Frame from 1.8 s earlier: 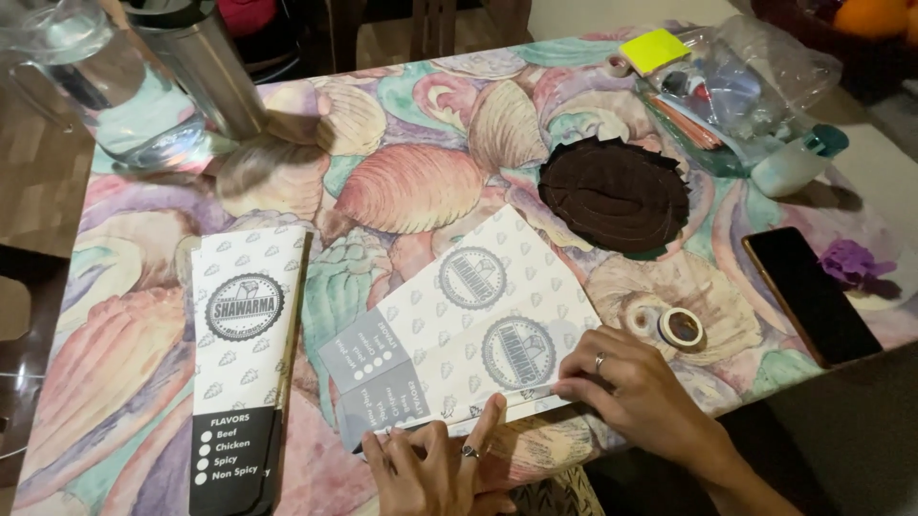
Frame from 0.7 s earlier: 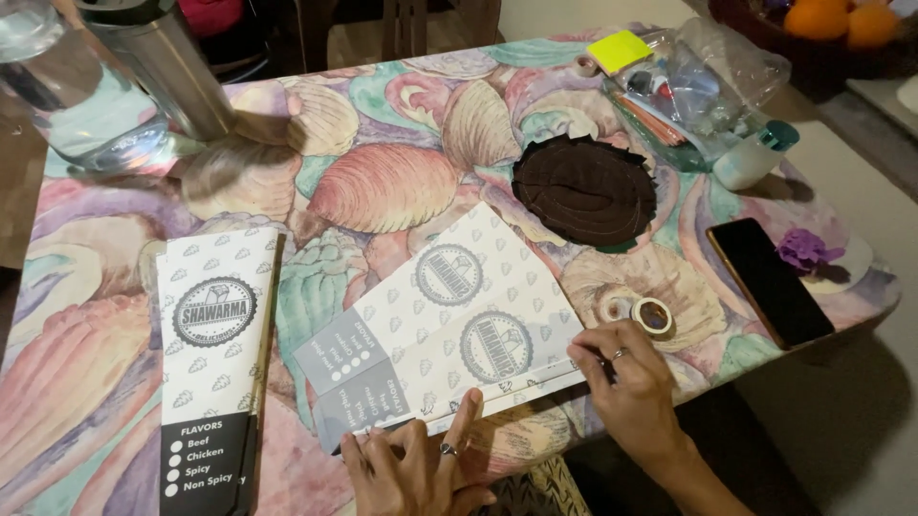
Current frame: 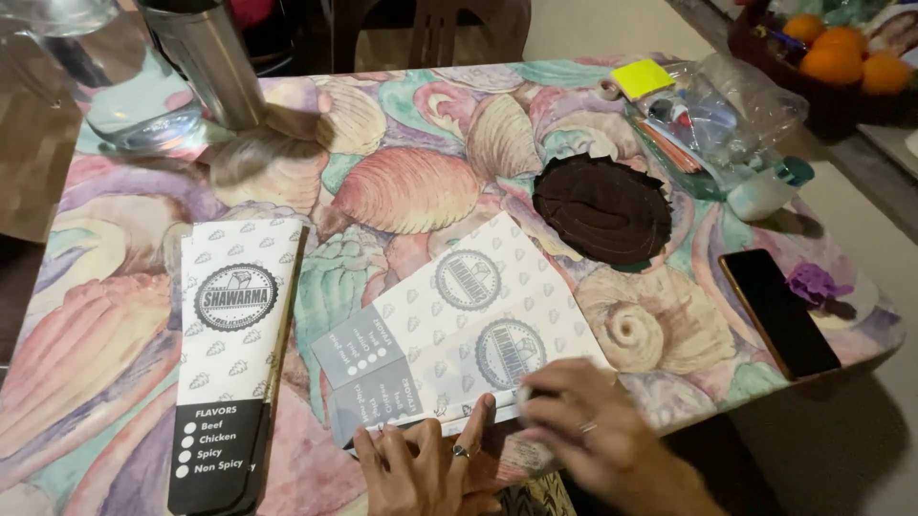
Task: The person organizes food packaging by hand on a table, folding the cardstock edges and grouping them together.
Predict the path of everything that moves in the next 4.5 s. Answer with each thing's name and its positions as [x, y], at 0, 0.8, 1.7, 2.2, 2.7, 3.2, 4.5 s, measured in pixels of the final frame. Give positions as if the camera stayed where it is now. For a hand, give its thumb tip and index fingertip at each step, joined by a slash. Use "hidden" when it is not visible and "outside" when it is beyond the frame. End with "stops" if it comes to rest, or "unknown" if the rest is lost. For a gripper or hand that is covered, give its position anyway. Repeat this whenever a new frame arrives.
folded shawarma cardstock wrapper: [459, 337] [455, 335] [459, 334] [456, 337] [450, 337] [436, 340] [452, 342]
small round white jar with dark lid: [528, 398] hidden [492, 399] [487, 406] [449, 415] [409, 425] hidden
left hand: [493, 469]/[486, 392] [395, 432]/[485, 389] [481, 448]/[482, 386] [440, 437]/[477, 386] [486, 450]/[475, 390] [451, 480]/[404, 418] [415, 436]/[391, 426]
right hand: [529, 427]/[530, 405] [577, 397]/[573, 373] [489, 427]/[492, 399] [487, 433]/[487, 407] [514, 426]/[509, 409] [407, 451]/[401, 406] [477, 424]/[469, 410]

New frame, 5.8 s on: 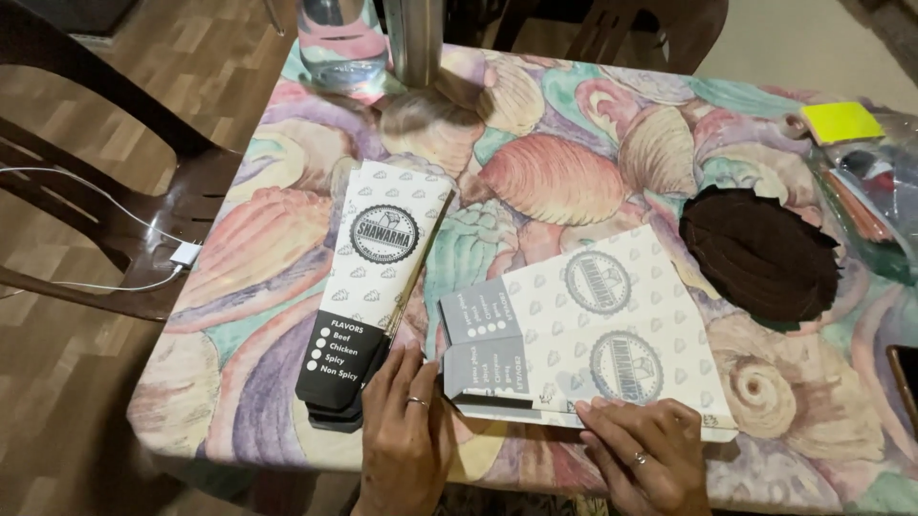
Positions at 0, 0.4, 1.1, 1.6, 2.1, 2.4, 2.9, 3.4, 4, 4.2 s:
left hand: [440, 390]/[433, 361] [480, 413]/[483, 402] [530, 425]/[521, 405] [546, 424]/[532, 391] [575, 436]/[532, 365] [567, 433]/[532, 365] [565, 432]/[530, 377] [497, 374]/[493, 368] [501, 372]/[501, 365] [499, 379]/[501, 363]
right hand: [583, 429]/[581, 407] [582, 422]/[580, 405] [580, 416]/[581, 401] [545, 432]/[571, 390] [566, 256]/[559, 237] [561, 246]/[567, 242] [577, 395]/[569, 374] [571, 394]/[570, 376] [604, 401]/[589, 378] [656, 414]/[644, 393]

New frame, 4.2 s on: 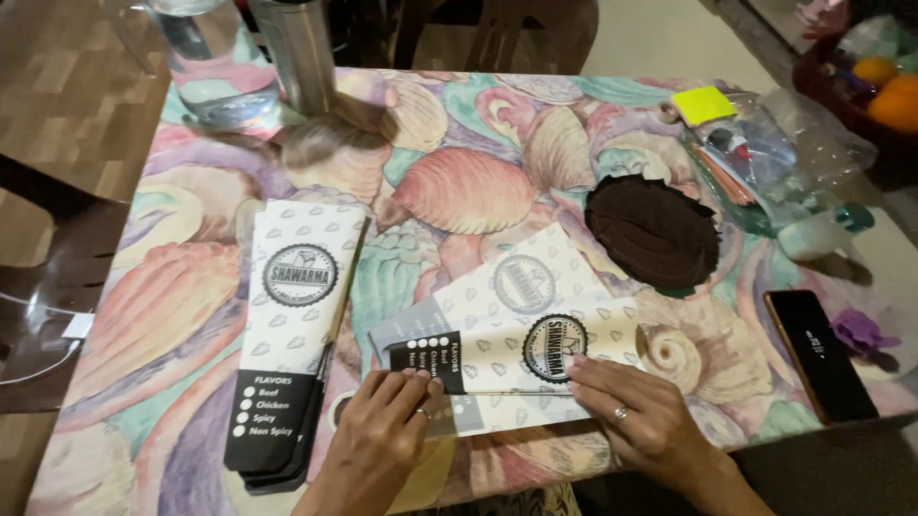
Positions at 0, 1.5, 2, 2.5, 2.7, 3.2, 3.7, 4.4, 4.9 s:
folded shawarma cardstock wrapper: [516, 354] [515, 357] [515, 351] [514, 352] [512, 352] [518, 360] [519, 358] [531, 342] [533, 344]
left hand: [438, 402]/[436, 387] [453, 406]/[451, 404] [455, 407]/[457, 395] [455, 410]/[460, 412] [457, 414]/[466, 411] [496, 406]/[490, 403] [487, 413]/[490, 412] [535, 402]/[532, 368] [546, 427]/[552, 412]
right hand: [585, 403]/[571, 387] [622, 412]/[606, 392] [612, 407]/[603, 385] [641, 395]/[609, 383] [628, 397]/[604, 383] [609, 423]/[610, 403] [619, 418]/[591, 392] [470, 391]/[443, 382] [409, 386]/[391, 366]

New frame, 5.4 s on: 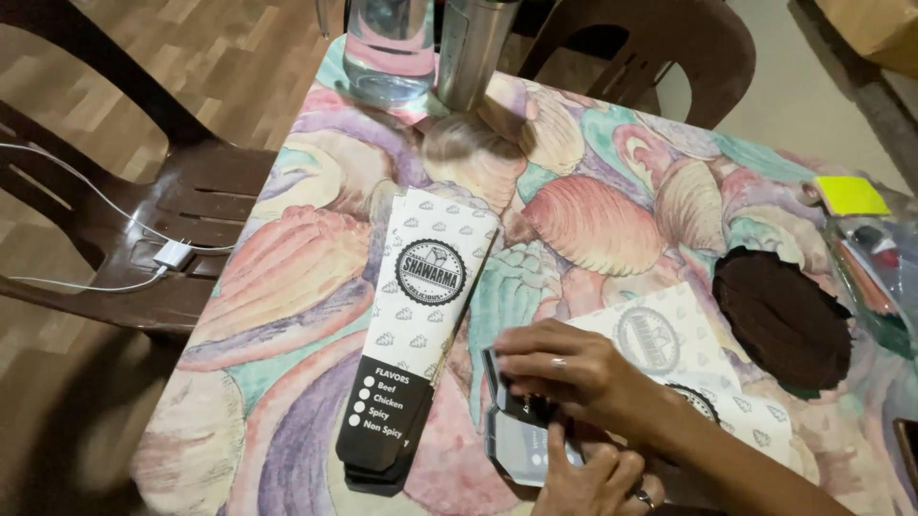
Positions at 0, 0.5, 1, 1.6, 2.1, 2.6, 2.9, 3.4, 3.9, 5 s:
folded shawarma cardstock wrapper: [645, 409] [652, 435] [633, 440] [673, 436] [697, 450] [721, 506] [688, 490] [737, 507] outside [479, 388]
left hand: [643, 484]/[649, 473] [613, 481]/[641, 460] [636, 496]/[641, 485] [614, 475]/[642, 458] [623, 497]/[626, 478] [586, 479]/[633, 473] [580, 498]/[629, 471] outside/[627, 474] [586, 492]/[616, 467] [365, 324]/[356, 319]
right hand: [513, 392]/[496, 366] [709, 435]/[699, 407] [512, 402]/[494, 383] [730, 427]/[728, 402] [520, 401]/[507, 385] [757, 461]/[756, 437] [577, 421]/[569, 405] [674, 448]/[668, 416] [776, 454]/[771, 427] [769, 461]/[779, 426]

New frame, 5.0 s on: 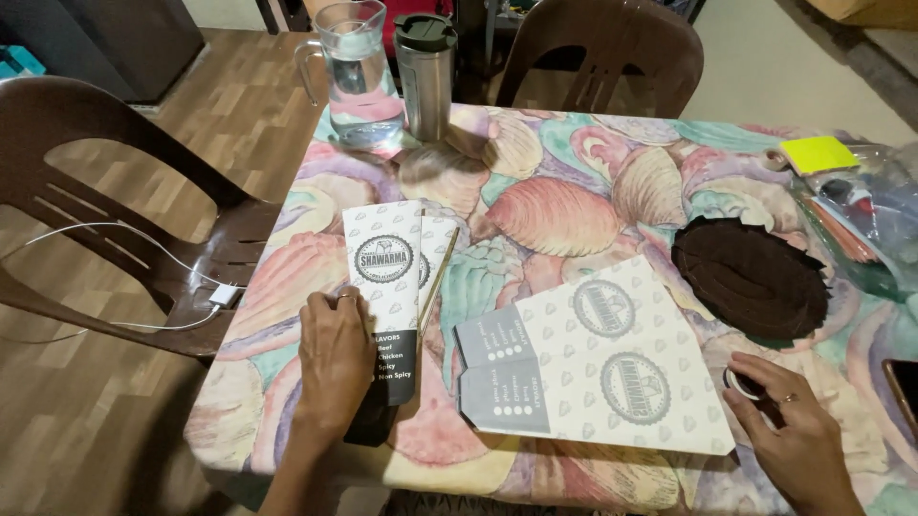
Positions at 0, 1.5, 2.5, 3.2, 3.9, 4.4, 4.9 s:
small round white jar with dark lid: [744, 383] [779, 382] stops
left hand: [357, 309]/[353, 307] [437, 355]/[406, 297] [536, 433]/[533, 422] [525, 424]/[526, 419] [502, 422]/[494, 414] [494, 412]/[478, 410] [486, 406]/[471, 416]
right hand: [731, 395]/[735, 361] [607, 437]/[606, 421] [611, 429]/[611, 419] [600, 422]/[601, 410] [552, 438]/[556, 423] [549, 426]/[554, 423] [545, 421]/[556, 419]

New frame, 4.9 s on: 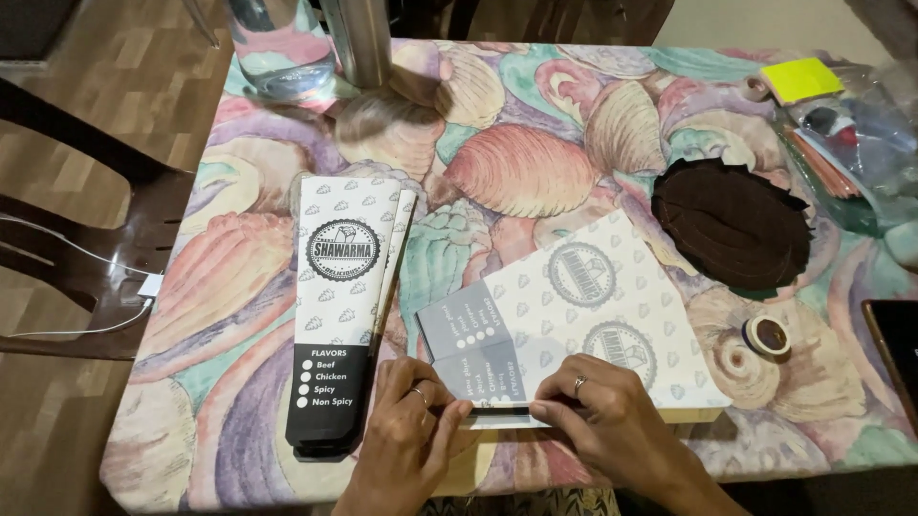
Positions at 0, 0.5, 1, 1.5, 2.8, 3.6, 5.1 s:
left hand: [463, 400]/[447, 411] [461, 395]/[438, 414] [490, 449]/[497, 407] [538, 452]/[537, 402] [590, 503]/[571, 404] [587, 491]/[567, 401] [545, 441]/[565, 402]
right hand: [530, 405]/[541, 402] [529, 403]/[544, 402] [530, 403]/[566, 401] [584, 405]/[596, 404] [621, 408]/[629, 403] [675, 396]/[685, 393] [678, 425]/[689, 398]

